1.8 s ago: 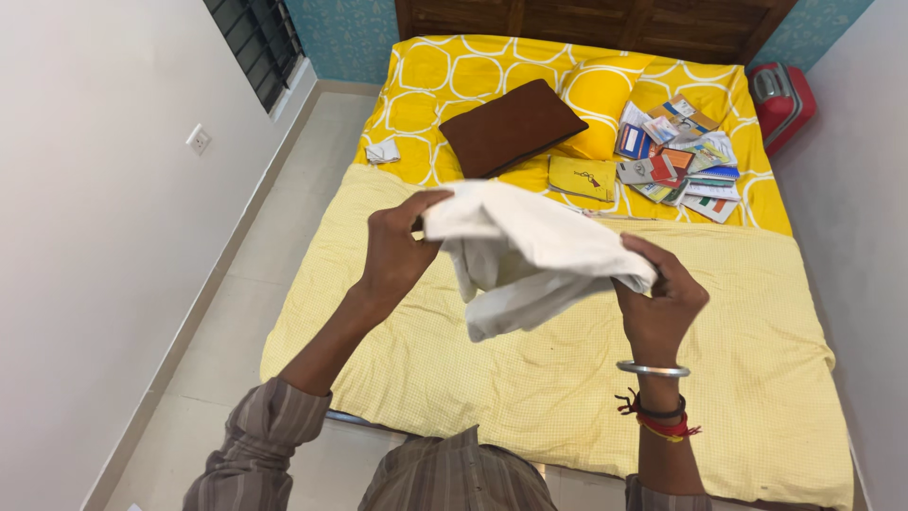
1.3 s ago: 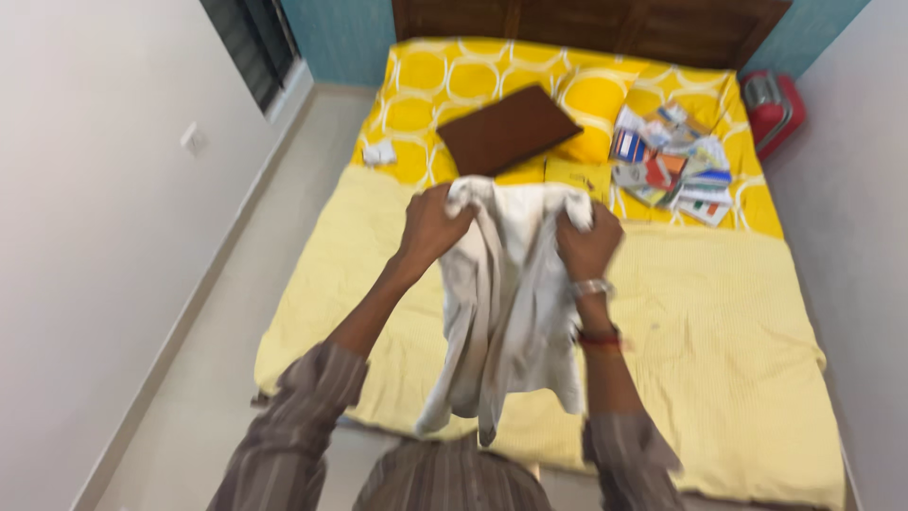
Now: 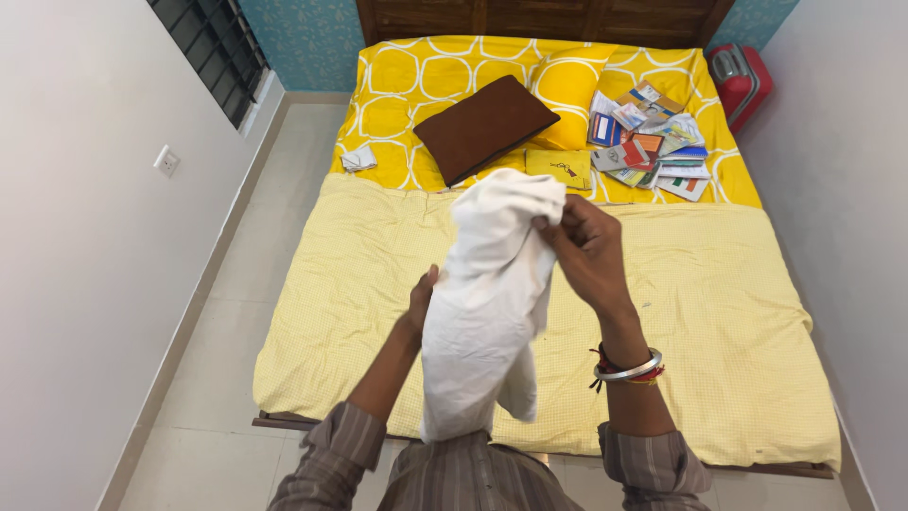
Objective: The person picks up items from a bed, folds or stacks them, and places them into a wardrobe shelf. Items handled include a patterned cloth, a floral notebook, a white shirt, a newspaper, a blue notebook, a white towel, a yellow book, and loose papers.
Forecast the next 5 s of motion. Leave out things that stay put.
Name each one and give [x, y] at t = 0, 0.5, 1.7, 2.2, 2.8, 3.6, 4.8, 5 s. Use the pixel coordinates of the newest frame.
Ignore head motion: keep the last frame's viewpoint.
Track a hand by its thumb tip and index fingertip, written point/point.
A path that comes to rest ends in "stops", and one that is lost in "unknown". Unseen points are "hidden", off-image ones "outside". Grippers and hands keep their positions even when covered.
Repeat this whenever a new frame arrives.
white cloth: [485, 298] [482, 316] [491, 328] [601, 288] [520, 322] [545, 371] outside outside
left hand: [431, 268]/[474, 265] [477, 319]/[465, 280] [484, 299]/[473, 259] [470, 335]/[466, 310] [457, 292]/[502, 281] [481, 294]/[516, 315] outside outside
right hand: [540, 223]/[537, 205] [557, 279]/[548, 274] [507, 321]/[512, 298] [638, 280]/[647, 266] [550, 340]/[554, 326] [588, 389]/[589, 360] outside outside

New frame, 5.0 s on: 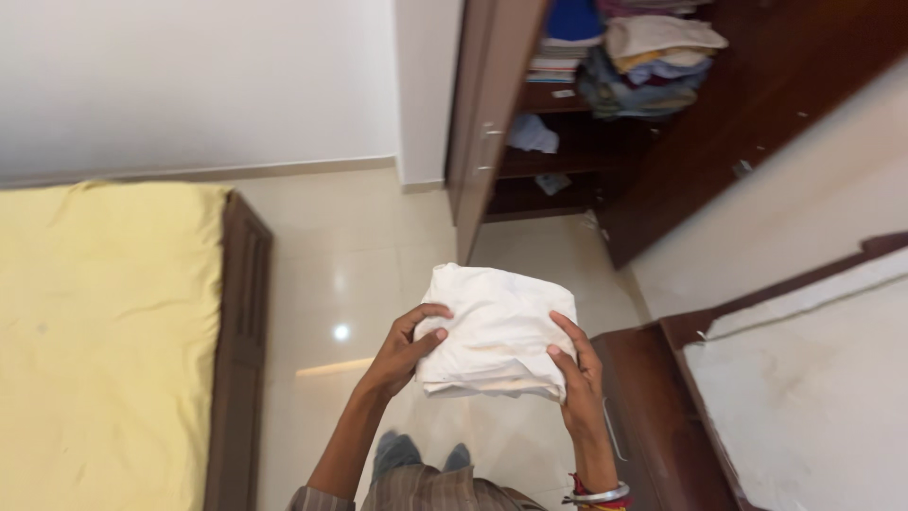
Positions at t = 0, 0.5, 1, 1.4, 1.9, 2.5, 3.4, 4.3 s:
white cloth: [497, 331] [640, 249] [654, 140] [671, 67] outside outside outside outside
left hand: [448, 334]/[452, 320] [596, 260]/[597, 218] [613, 151]/[610, 124] [642, 76]/[633, 58] [663, 10]/outside [639, 5]/outside [659, 14]/outside [602, 14]/[557, 12]
right hand: [548, 348]/[551, 315] [686, 281]/[691, 252] [691, 170]/[695, 149] [700, 94]/[700, 78] [724, 4]/outside outside [669, 0]/outside outside

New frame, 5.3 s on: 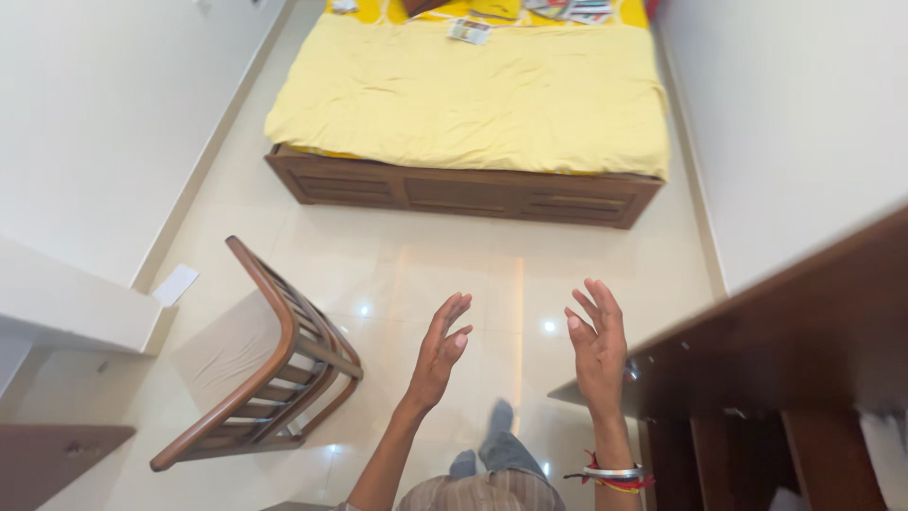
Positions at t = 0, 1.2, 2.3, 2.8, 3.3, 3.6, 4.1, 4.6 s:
left hand: [463, 337]/[459, 295] [379, 92]/[376, 83] [562, 27]/[575, 19] [668, 10]/outside outside outside outside outside
right hand: [575, 319]/[595, 284] [455, 71]/[463, 51] [608, 32]/[645, 25] [696, 21]/[726, 11] outside outside outside outside

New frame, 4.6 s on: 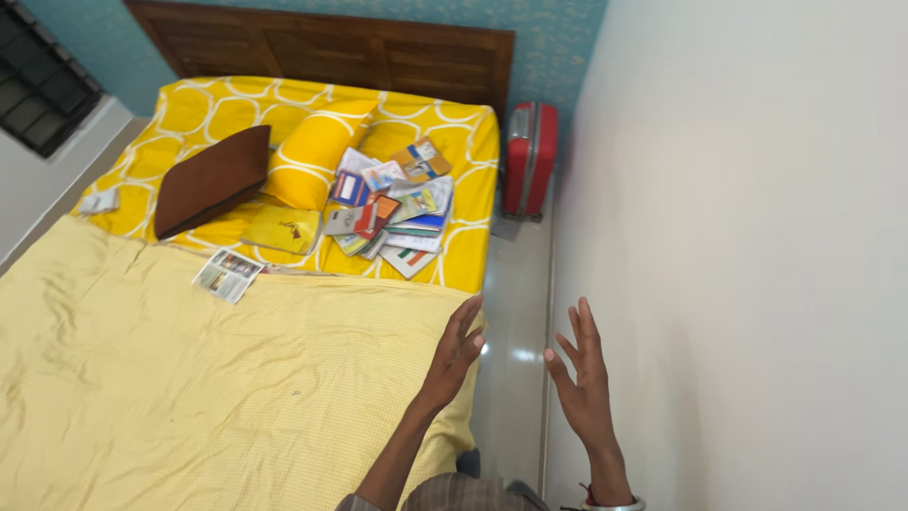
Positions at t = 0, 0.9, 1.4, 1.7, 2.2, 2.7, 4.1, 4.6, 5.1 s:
yellow notebook with blue stripe: [420, 160] [420, 160] [420, 160] [420, 160] [342, 78] [324, 84] [295, 278] [226, 476] outside
left hand: [481, 335]/[475, 297] [427, 152]/[411, 144] [392, 125]/[379, 122] [371, 138]/[364, 140] [354, 111]/[350, 113] [333, 122]/[330, 125] [320, 290]/[297, 321] [255, 492]/outside outside
right hand: [549, 348]/[584, 300] [475, 79]/[476, 62] [427, 67]/[424, 55] [392, 87]/[391, 79] [355, 89]/[362, 89] [329, 90]/[329, 92] [292, 255]/[246, 271] [220, 444]/[153, 481] outside

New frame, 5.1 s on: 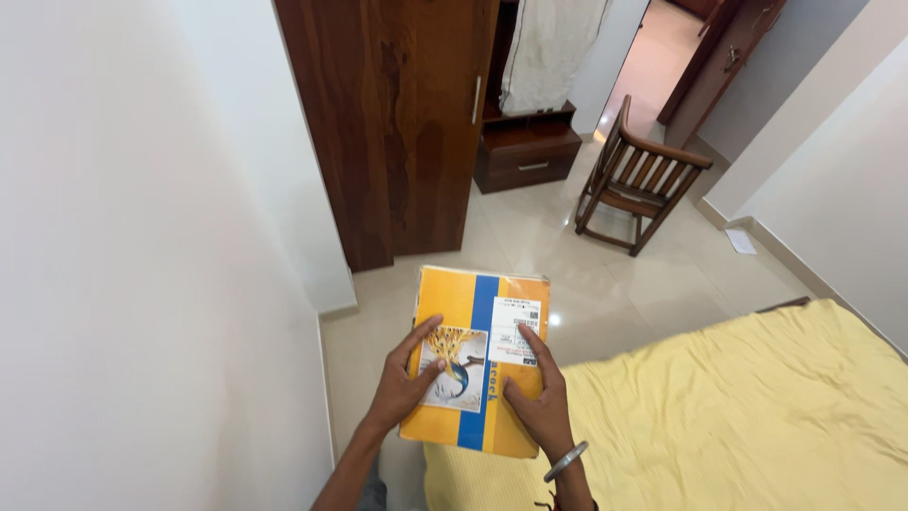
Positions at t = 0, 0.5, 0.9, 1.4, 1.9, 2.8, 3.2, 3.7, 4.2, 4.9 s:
yellow notebook with blue stripe: [478, 361] [464, 246] [493, 166] [544, 103] [545, 64] outside [370, 10] [261, 62] [179, 115] [78, 203]
left hand: [447, 364]/[440, 320] [439, 254]/[433, 225] [472, 172]/[475, 154] [524, 112]/[530, 96] [528, 72]/[533, 56] [441, 8]/outside [360, 27]/[346, 21] [259, 73]/[238, 72] [184, 136]/[161, 138] [168, 206]/[137, 215]
right hand: [509, 384]/[521, 329] [491, 265]/[501, 221] [514, 191]/[533, 158] [560, 130]/[582, 104] [559, 89]/[578, 66] [469, 1]/outside [383, 6]/outside [278, 52]/[255, 50] [193, 86]/[171, 98] [116, 181]/[90, 193]

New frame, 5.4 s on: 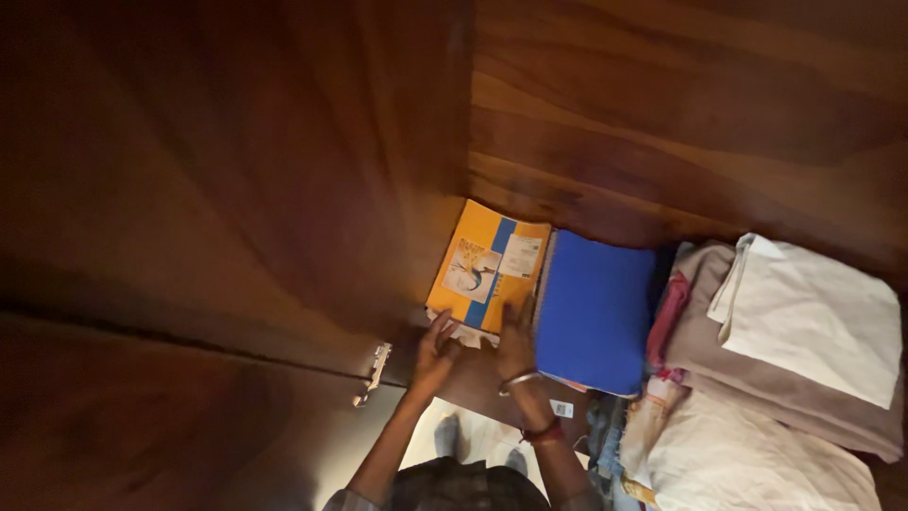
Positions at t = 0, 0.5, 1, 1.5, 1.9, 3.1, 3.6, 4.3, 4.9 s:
yellow notebook with blue stripe: [490, 267] [497, 270] [503, 284] [503, 284] hidden hidden hidden hidden hidden
left hand: [460, 344]/[451, 308] [472, 350]/[451, 311] [456, 477]/[377, 454] outside outside outside outside outside outside
right hand: [487, 337]/[510, 298] [490, 342]/[500, 305] [478, 430]/[464, 373] outside outside outside outside outside outside

